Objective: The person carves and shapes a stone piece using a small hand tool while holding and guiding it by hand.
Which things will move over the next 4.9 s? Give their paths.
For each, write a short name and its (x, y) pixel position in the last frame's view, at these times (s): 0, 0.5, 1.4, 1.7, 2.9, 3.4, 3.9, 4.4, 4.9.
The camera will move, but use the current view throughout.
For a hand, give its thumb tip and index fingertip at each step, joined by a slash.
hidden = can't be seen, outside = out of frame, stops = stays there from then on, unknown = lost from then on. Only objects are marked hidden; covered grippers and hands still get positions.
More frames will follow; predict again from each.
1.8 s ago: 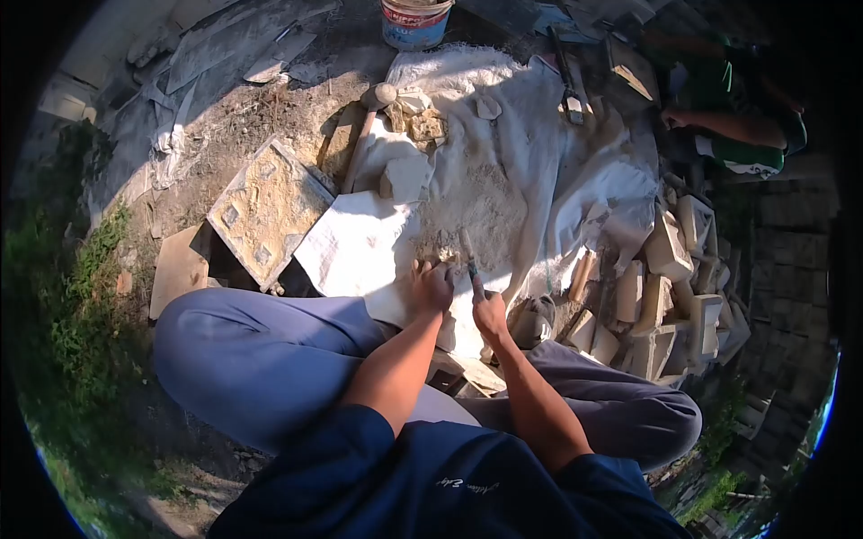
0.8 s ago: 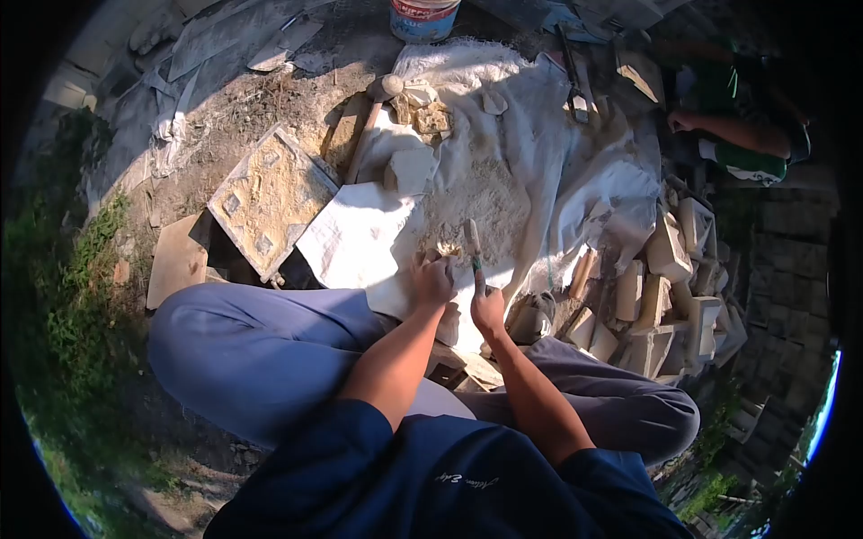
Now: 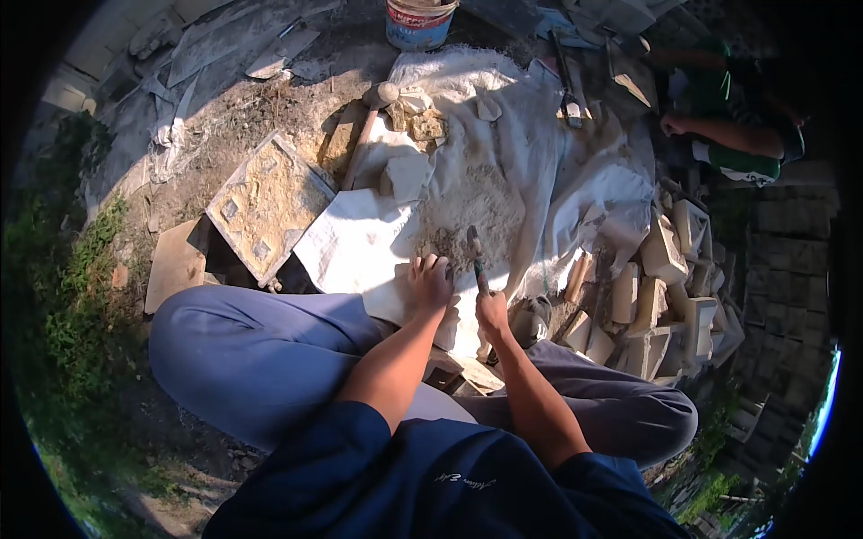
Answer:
small hatchet-like hand tool with green-banded handle: (479, 261) (471, 266) (468, 276) (472, 256) (474, 267) (470, 280) (481, 268) stops
left hand: (451, 268)/(448, 262) (439, 273)/(440, 259) (439, 276)/(435, 262) (435, 278)/(431, 264) (454, 282)/(452, 251) (459, 281)/(442, 248) (458, 275)/(442, 243) stops
right hand: (479, 276)/(478, 303) (473, 281)/(474, 311) (468, 289)/(472, 317) (468, 281)/(469, 309) (476, 283)/(475, 316) (478, 293)/(479, 322) (479, 287)/(478, 314) (485, 285)/(483, 314) (482, 289)/(484, 318)

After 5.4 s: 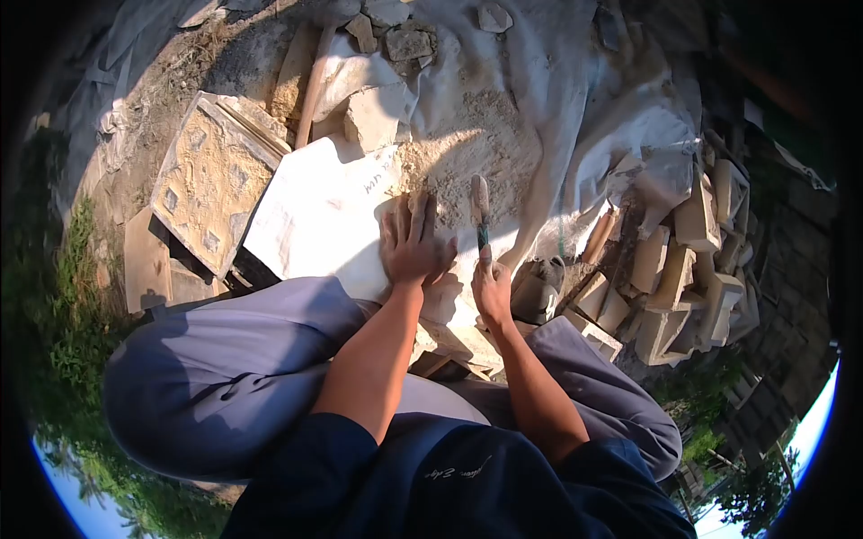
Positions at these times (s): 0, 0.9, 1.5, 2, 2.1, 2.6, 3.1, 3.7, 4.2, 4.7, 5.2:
small hatchet-like hand tool with green-banded handle: (483, 225) (470, 234) (474, 230) (465, 235) (461, 235) (456, 230) (462, 237) (453, 229) (482, 232) (475, 238) (481, 236)
left hand: (452, 237)/(432, 198) (453, 238)/(434, 197) (451, 239)/(430, 200) (443, 245)/(417, 201) (433, 244)/(413, 199) (429, 248)/(410, 201) (427, 246)/(409, 201) (427, 241)/(410, 199) (423, 245)/(406, 200) (427, 240)/(411, 198) (428, 239)/(411, 199)
right hand: (484, 250)/(482, 283) (473, 257)/(475, 288) (478, 254)/(476, 285) (467, 259)/(467, 288) (467, 255)/(469, 288) (463, 255)/(467, 287) (465, 264)/(462, 294) (459, 256)/(465, 288) (481, 258)/(473, 292) (478, 262)/(473, 292) (491, 254)/(484, 287)

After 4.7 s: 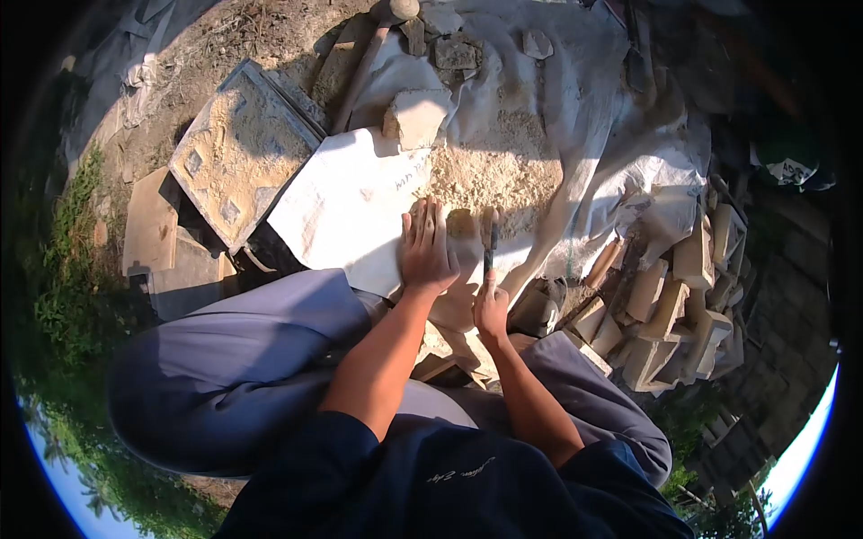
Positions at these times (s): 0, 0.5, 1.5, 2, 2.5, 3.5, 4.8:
small hatchet-like hand tool with green-banded handle: (489, 249) (498, 247) (533, 261) (520, 254) (531, 245) (514, 251) (496, 245)
left hand: (447, 244)/(439, 202) (448, 244)/(439, 202) (448, 248)/(437, 204) (451, 245)/(439, 202) (448, 244)/(439, 202) (450, 244)/(438, 202) (449, 239)/(442, 221)
right hand: (490, 272)/(481, 301) (506, 265)/(495, 297) (525, 275)/(503, 302) (519, 269)/(501, 297) (530, 267)/(510, 294) (515, 270)/(499, 300) (491, 250)/(466, 273)

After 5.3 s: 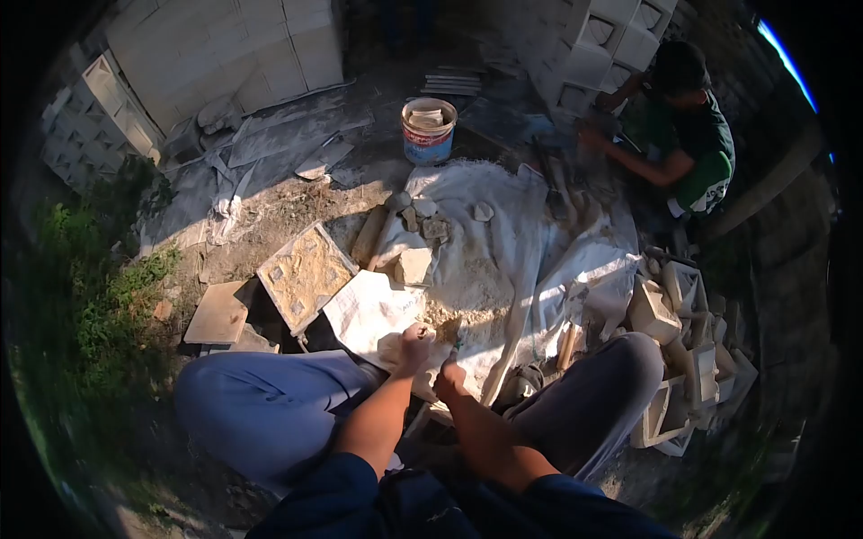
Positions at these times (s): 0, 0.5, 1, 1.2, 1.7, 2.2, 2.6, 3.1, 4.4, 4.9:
small hatchet-like hand tool with green-banded handle: (453, 350) (451, 346) (451, 345) (458, 347) (480, 346) (464, 338) (462, 341) (461, 351) (472, 328) (474, 341)
left hand: (433, 333)/(428, 328) (438, 327)/(435, 327) (441, 331)/(438, 324) (445, 332)/(441, 326) (446, 335)/(444, 331) stops
right hand: (453, 346)/(437, 363) (447, 347)/(442, 368) (447, 345)/(447, 366) (449, 352)/(451, 365) (477, 350)/(474, 372) (464, 346)/(465, 359) (461, 348)/(461, 360) (460, 355)/(462, 370) (467, 340)/(469, 363) (474, 350)/(472, 365)

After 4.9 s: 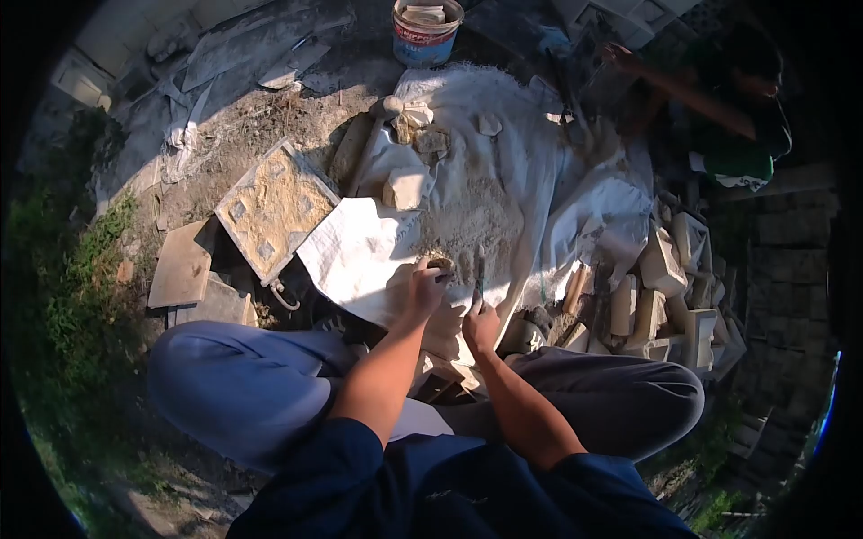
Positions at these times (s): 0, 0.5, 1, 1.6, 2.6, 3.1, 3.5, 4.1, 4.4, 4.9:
small hatchet-like hand tool with green-banded handle: (479, 280) (479, 284) (469, 283) (468, 283) (458, 278) (491, 261) (508, 271) (484, 282) (486, 280) (474, 284)
left hand: (446, 274)/(449, 271) (450, 277)/(451, 269) (456, 272)/(449, 269) (453, 266)/(451, 263) (426, 283)/(422, 264) (441, 290)/(430, 265) (450, 298)/(436, 264) stops
right hand: (479, 292)/(475, 307) (477, 291)/(475, 311) (469, 293)/(466, 316) (467, 293)/(468, 315) (456, 283)/(457, 308) (482, 275)/(478, 302) (504, 283)/(493, 303) (483, 292)/(476, 321) (487, 295)/(481, 325) (473, 300)/(472, 329)

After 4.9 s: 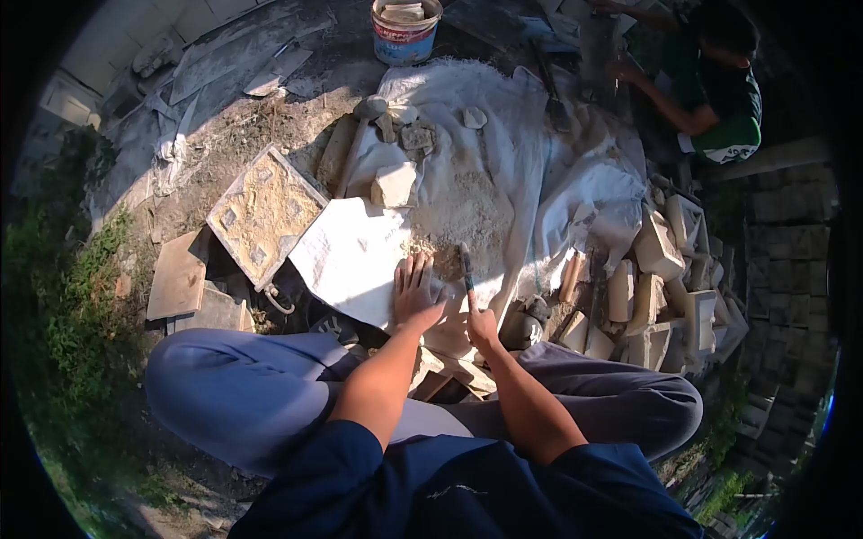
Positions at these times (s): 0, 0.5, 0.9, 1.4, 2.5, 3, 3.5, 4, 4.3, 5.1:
small hatchet-like hand tool with green-banded handle: (468, 278) (462, 277) (462, 276) (456, 262) (450, 275) (435, 262) (435, 273) (443, 249) (448, 250) (452, 254)
left hand: (445, 288)/(428, 256) (447, 287)/(429, 257) (445, 288)/(430, 257) (438, 281)/(420, 255) (417, 289)/(407, 257) (413, 289)/(402, 257) (413, 288)/(397, 258) (416, 286)/(401, 264) (422, 284)/(409, 264) (404, 286)/(398, 263)
right hand: (467, 294)/(469, 323) (462, 296)/(463, 316) (462, 289)/(464, 312) (462, 278)/(466, 309) (454, 287)/(458, 318) (441, 280)/(444, 314) (441, 288)/(446, 316) (448, 272)/(449, 291) (442, 259)/(448, 276) (445, 267)/(442, 283)

